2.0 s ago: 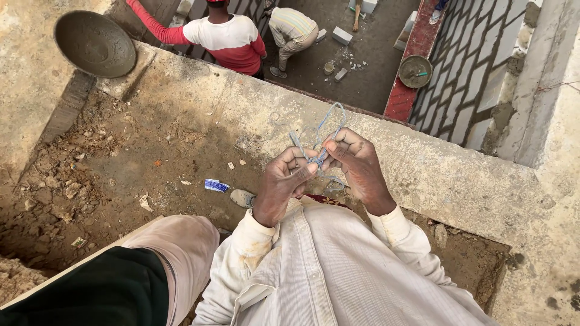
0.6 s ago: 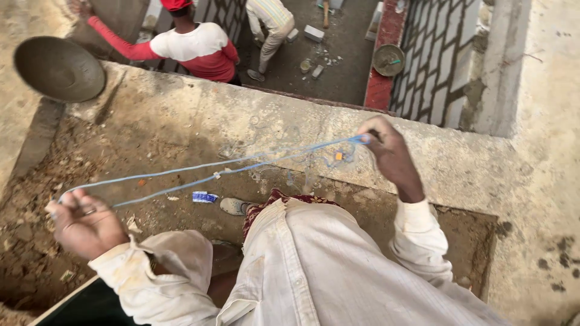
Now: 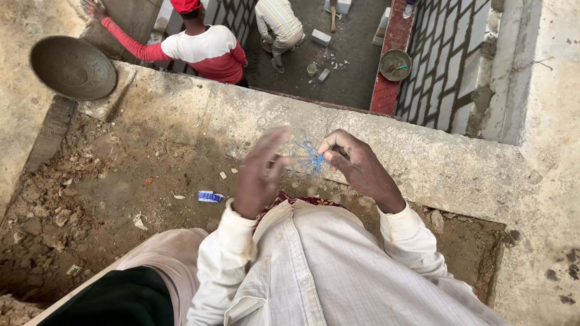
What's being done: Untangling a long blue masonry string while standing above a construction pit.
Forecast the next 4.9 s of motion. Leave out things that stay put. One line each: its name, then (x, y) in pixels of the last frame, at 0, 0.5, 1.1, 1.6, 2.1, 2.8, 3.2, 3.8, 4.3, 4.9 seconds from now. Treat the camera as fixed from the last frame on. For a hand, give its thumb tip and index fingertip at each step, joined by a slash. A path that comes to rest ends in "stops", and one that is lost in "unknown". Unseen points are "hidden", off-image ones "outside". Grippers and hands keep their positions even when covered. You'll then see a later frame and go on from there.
blue masonry string: (314, 158) (255, 150) (328, 161) (306, 161) (313, 167) (322, 175) (317, 162) (320, 155) (308, 158) (302, 157)
left hand: (281, 155)/(278, 132) (46, 170)/(47, 164) (309, 166)/(309, 142) (123, 141)/(126, 136) (315, 172)/(313, 159) (310, 166)/(314, 177) (309, 167)/(313, 173) (317, 165)/(309, 156) (302, 163)/(301, 157) (299, 158)/(294, 151)
right hand: (324, 152)/(323, 152) (383, 140)/(380, 144) (337, 154)/(336, 154) (360, 156)/(358, 159) (322, 164)/(320, 163) (337, 155)/(338, 150) (326, 169)/(322, 160) (324, 158)/(322, 159) (312, 161)/(316, 151) (306, 156)/(315, 147)

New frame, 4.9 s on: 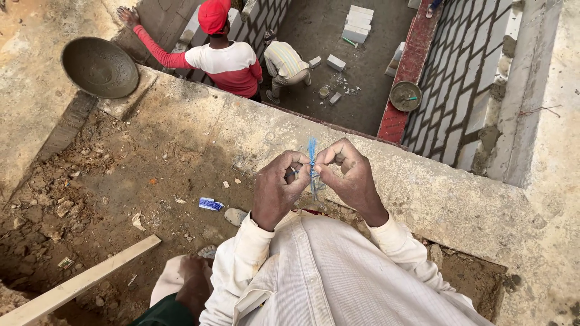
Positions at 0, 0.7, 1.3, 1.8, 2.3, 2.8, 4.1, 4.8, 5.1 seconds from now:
blue masonry string: (313, 168) (310, 163) (309, 166) (305, 166) (310, 180) (302, 172) (315, 168) (303, 165) (287, 158)
left hand: (310, 169)/(305, 162) (309, 168)/(302, 162) (307, 172)/(304, 156) (306, 170)/(300, 164) (305, 178)/(304, 180) (291, 166)/(295, 171) (297, 164)/(297, 171) (290, 158)/(294, 162) (261, 152)/(263, 157)
right hand: (317, 167)/(325, 160) (315, 164)/(319, 158) (315, 165)/(320, 160) (314, 168)/(315, 160) (315, 181)/(315, 175) (313, 180)/(315, 174) (349, 132)/(345, 117) (322, 170)/(310, 159) (325, 169)/(321, 169)

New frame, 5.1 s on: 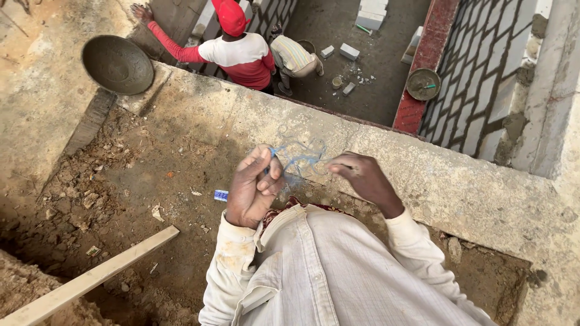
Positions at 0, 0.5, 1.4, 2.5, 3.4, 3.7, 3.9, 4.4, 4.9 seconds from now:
blue masonry string: (290, 158) (293, 163) (307, 160) (322, 143) (310, 173) (310, 172) (310, 172) (309, 167) (309, 165)
left hand: (264, 152)/(266, 157) (271, 159)/(278, 162) (284, 161)/(285, 159) (113, 203)/(117, 204) (303, 182)/(304, 171) (308, 177)/(308, 167) (309, 177)/(306, 169) (304, 173)/(303, 167) (309, 173)/(306, 160)
right hand: (332, 167)/(328, 167) (412, 162)/(416, 152) (351, 152)/(344, 152) outside (318, 178)/(318, 173) (318, 177)/(315, 176) (315, 176)/(314, 172) (319, 165)/(315, 165) (319, 167)/(319, 164)

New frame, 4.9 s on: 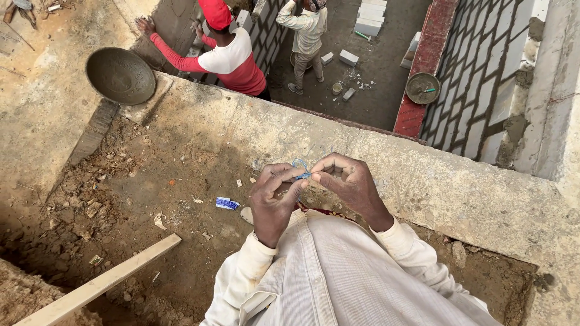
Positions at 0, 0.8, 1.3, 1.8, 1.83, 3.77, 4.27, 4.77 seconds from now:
blue masonry string: (304, 175) (307, 180) (305, 179) (308, 185) (305, 185) (309, 173) (399, 184) (437, 136)
left hand: (305, 183)/(301, 170) (312, 188)/(307, 175) (307, 184)/(303, 176) (315, 194)/(303, 188) (313, 193)/(303, 188) unknown
right hand: (315, 177)/(315, 174) (313, 180)/(313, 176) (309, 180)/(312, 174) (310, 178)/(316, 172) (308, 180)/(315, 174) (461, 124)/(469, 124) (569, 113)/outside (537, 98)/(552, 101)

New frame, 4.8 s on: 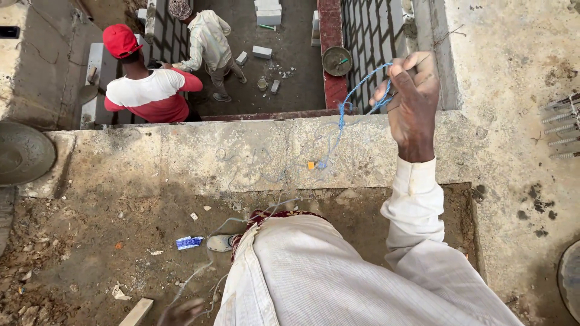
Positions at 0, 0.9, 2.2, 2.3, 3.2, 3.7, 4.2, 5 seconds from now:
blue masonry string: (343, 113) (295, 153) (242, 201) (237, 191) (189, 192) (204, 196) (215, 232) (236, 227)
left hand: (208, 307)/(214, 300) (284, 172)/(278, 167) (202, 201)/(204, 203) (190, 197)/(195, 199) (148, 207)/(140, 201) outside (163, 269)/(160, 271) (169, 292)/(171, 281)
right hand: (397, 64)/(408, 64) (319, 116)/(333, 110) (260, 179)/(250, 172) (258, 178)/(244, 167) (236, 182)/(235, 169) (362, 76)/(366, 70) unknown

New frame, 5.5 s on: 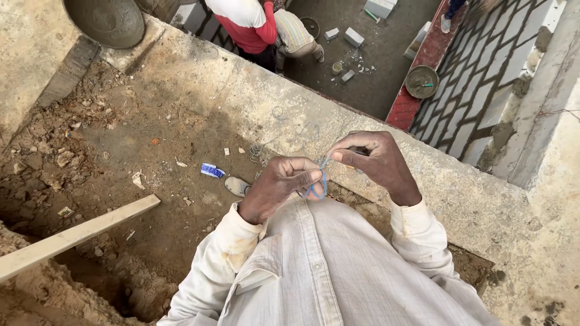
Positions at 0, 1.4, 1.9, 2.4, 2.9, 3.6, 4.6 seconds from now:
blue masonry string: (321, 179) (309, 161) (320, 169) (322, 183) (312, 175) (310, 167) (306, 172)
left hand: (315, 172)/(321, 177) (293, 150)/(295, 145) (304, 157)/(307, 155) (307, 167)/(313, 163) (311, 173)/(310, 159) (304, 172)/(300, 158) (294, 162)/(291, 150)
right hand: (332, 156)/(332, 154) (319, 177)/(320, 192) (334, 154)/(324, 153) (328, 181)/(316, 186) (323, 182)/(324, 178) (328, 168)/(324, 171) (318, 180)/(318, 192)

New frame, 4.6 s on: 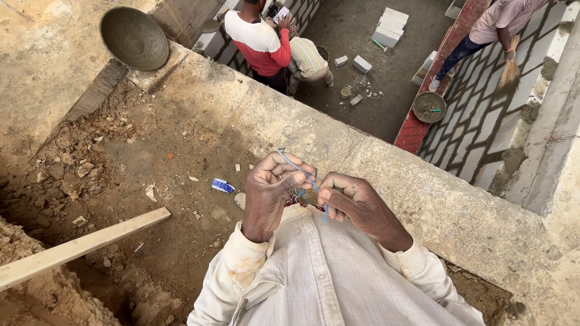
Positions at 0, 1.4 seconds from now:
right hand: (323, 192)/(324, 204) (332, 178)/(332, 171)

